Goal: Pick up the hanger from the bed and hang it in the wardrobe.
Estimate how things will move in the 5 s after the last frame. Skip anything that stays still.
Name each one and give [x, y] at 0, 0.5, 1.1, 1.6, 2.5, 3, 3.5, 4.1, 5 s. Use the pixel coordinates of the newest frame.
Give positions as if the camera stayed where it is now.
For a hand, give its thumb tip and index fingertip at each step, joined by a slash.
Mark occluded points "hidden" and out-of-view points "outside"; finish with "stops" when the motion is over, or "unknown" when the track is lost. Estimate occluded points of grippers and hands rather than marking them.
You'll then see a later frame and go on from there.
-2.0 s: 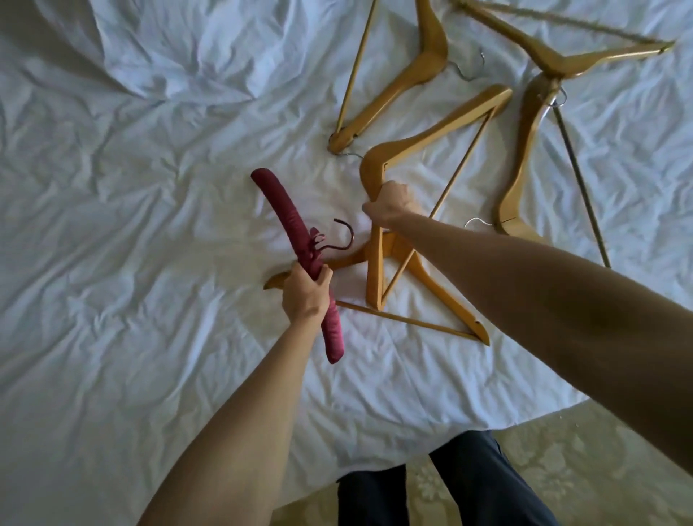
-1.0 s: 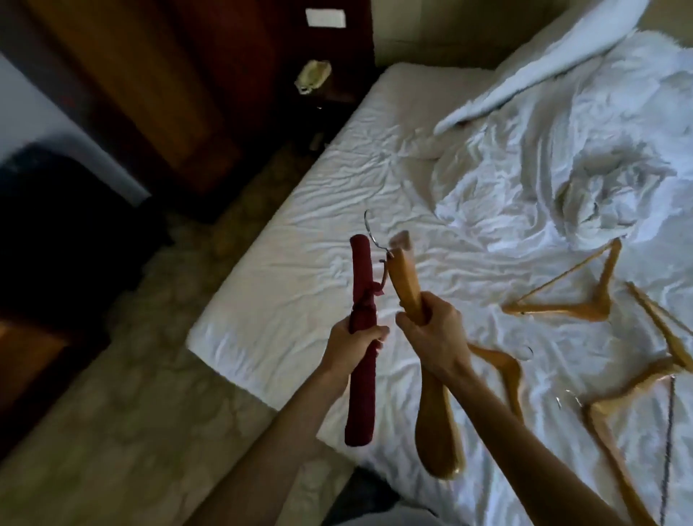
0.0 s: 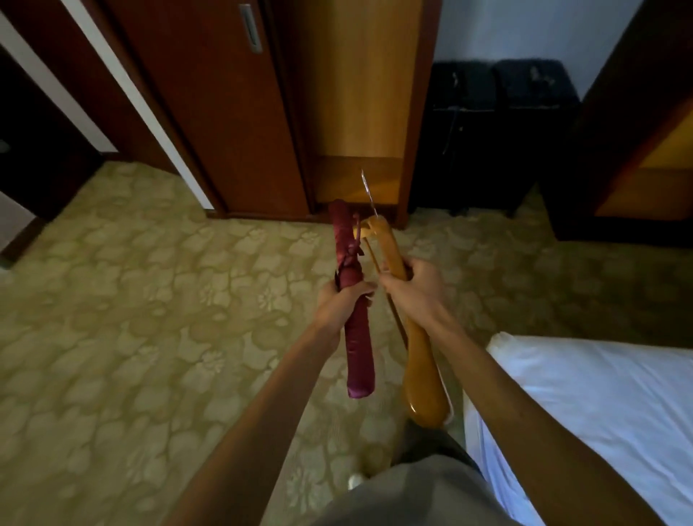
red padded hanger: [352, 284] [336, 140] [319, 48] outside outside outside outside outside hidden
wide-shouldered wooden hanger: [403, 293] [373, 148] [348, 57] outside outside outside outside outside hidden
left hand: [375, 289]/[369, 285] [351, 143]/[349, 147] [328, 48]/[329, 53] outside outside outside outside outside [356, 129]/[351, 123]
right hand: [379, 272]/[380, 271] [355, 128]/[356, 127] [335, 41]/[335, 40] outside outside outside outside outside [375, 144]/[373, 150]

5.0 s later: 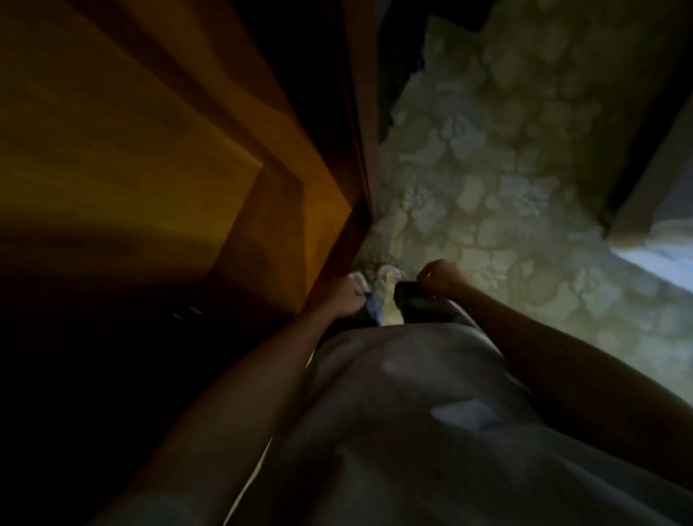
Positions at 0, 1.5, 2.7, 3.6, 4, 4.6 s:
left hand: [361, 298]/[355, 309] [630, 249]/[620, 253] outside outside outside outside
right hand: [419, 282]/[422, 286] outside/[691, 365] outside outside outside outside

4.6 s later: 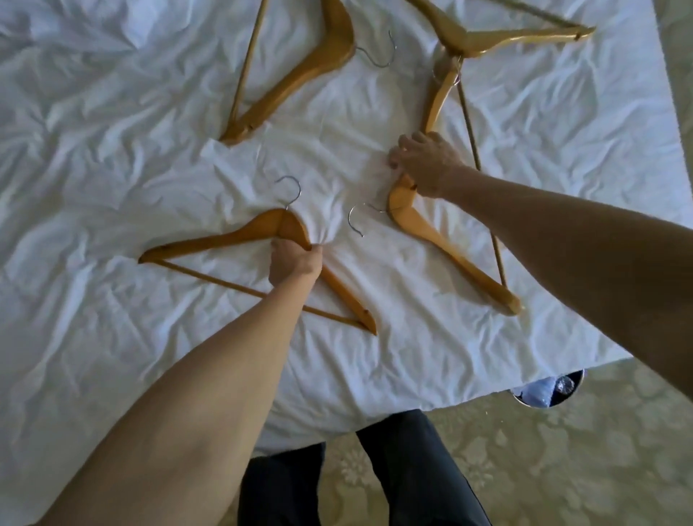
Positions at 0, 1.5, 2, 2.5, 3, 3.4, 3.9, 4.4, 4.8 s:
slim wooden hanger: [277, 239] outside outside outside outside hidden hidden hidden hidden
wide wooden hanger with worn ends: [420, 197] outside outside hidden hidden hidden hidden hidden hidden
left hand: [318, 242]/[286, 248] outside unknown
right hand: [417, 177]/[399, 156] outside unknown

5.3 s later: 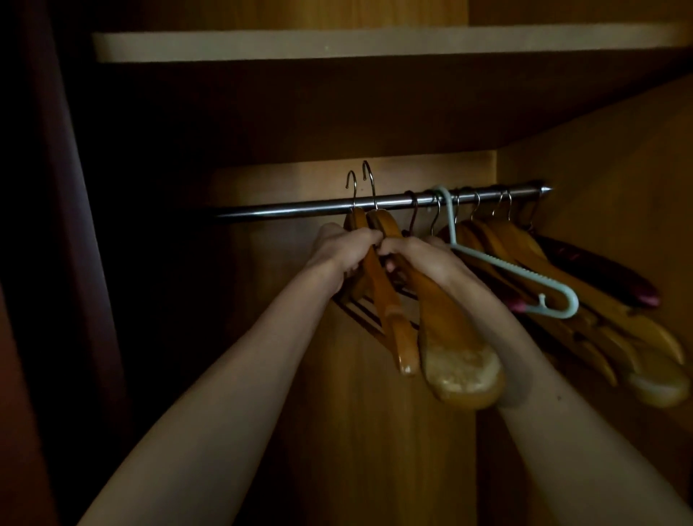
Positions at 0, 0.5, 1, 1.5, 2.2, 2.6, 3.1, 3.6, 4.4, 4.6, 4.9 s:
slim wooden hanger: [371, 271] [387, 296] [405, 298] [398, 301] hidden hidden hidden hidden hidden hidden hidden
wide wooden hanger with worn ends: [422, 291] [429, 305] [447, 309] [434, 318] hidden hidden hidden hidden hidden hidden hidden
left hand: [380, 232]/[379, 248] [394, 256]/[394, 274] [407, 257]/[409, 276] [390, 320]/[400, 341] outside outside unknown
right hand: [381, 251]/[383, 264] [392, 272]/[395, 282] [406, 273]/[413, 287] [449, 318]/[441, 319] outside unknown

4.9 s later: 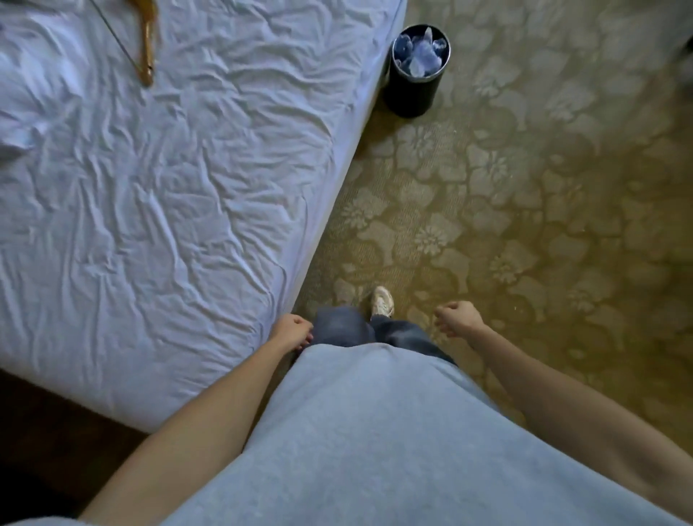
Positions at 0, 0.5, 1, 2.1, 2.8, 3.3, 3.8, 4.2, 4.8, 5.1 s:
slim wooden hanger: [141, 16] [141, 16] [141, 16] [138, 16] outside [190, 3] [254, 70] [347, 264] outside outside
slim light wooden hanger: hidden outside outside outside outside outside [213, 12] [263, 225] outside outside
left hand: [306, 328]/[311, 337] [293, 224]/[298, 233] [284, 33]/[291, 41] [165, 18]/[139, 17] outside outside [218, 44]/[222, 49] [314, 269]/[315, 270] outside outside
right hand: [439, 313]/[436, 321] [390, 145]/[390, 153] [414, 52]/[418, 61] outside outside outside [196, 13]/[192, 25] [258, 258]/[272, 252] outside outside

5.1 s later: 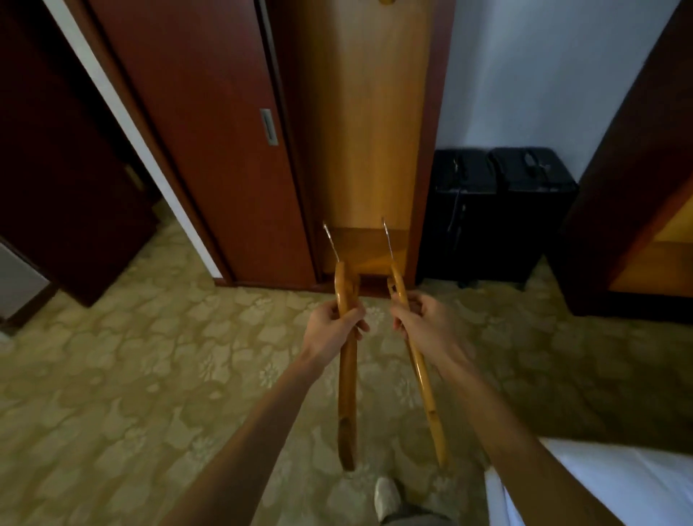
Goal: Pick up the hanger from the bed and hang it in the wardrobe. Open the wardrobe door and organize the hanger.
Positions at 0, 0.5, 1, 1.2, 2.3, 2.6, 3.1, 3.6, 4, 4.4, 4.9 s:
slim wooden hanger: [348, 336] [288, 199] [298, 129] [305, 107] outside outside outside outside outside outside hidden
slim light wooden hanger: [408, 331] [324, 190] [325, 118] [324, 95] outside outside outside outside outside outside hidden
left hand: [360, 310]/[363, 314] [296, 180]/[297, 185] [303, 112]/[306, 117] [310, 89]/[313, 95] outside outside outside outside outside [325, 77]/[327, 80] [284, 112]/[285, 113]
right hand: [388, 302]/[391, 294] [309, 173]/[309, 170] [318, 111]/[319, 110] [318, 87]/[317, 87] outside outside outside outside outside [325, 72]/[323, 70] [273, 132]/[291, 127]

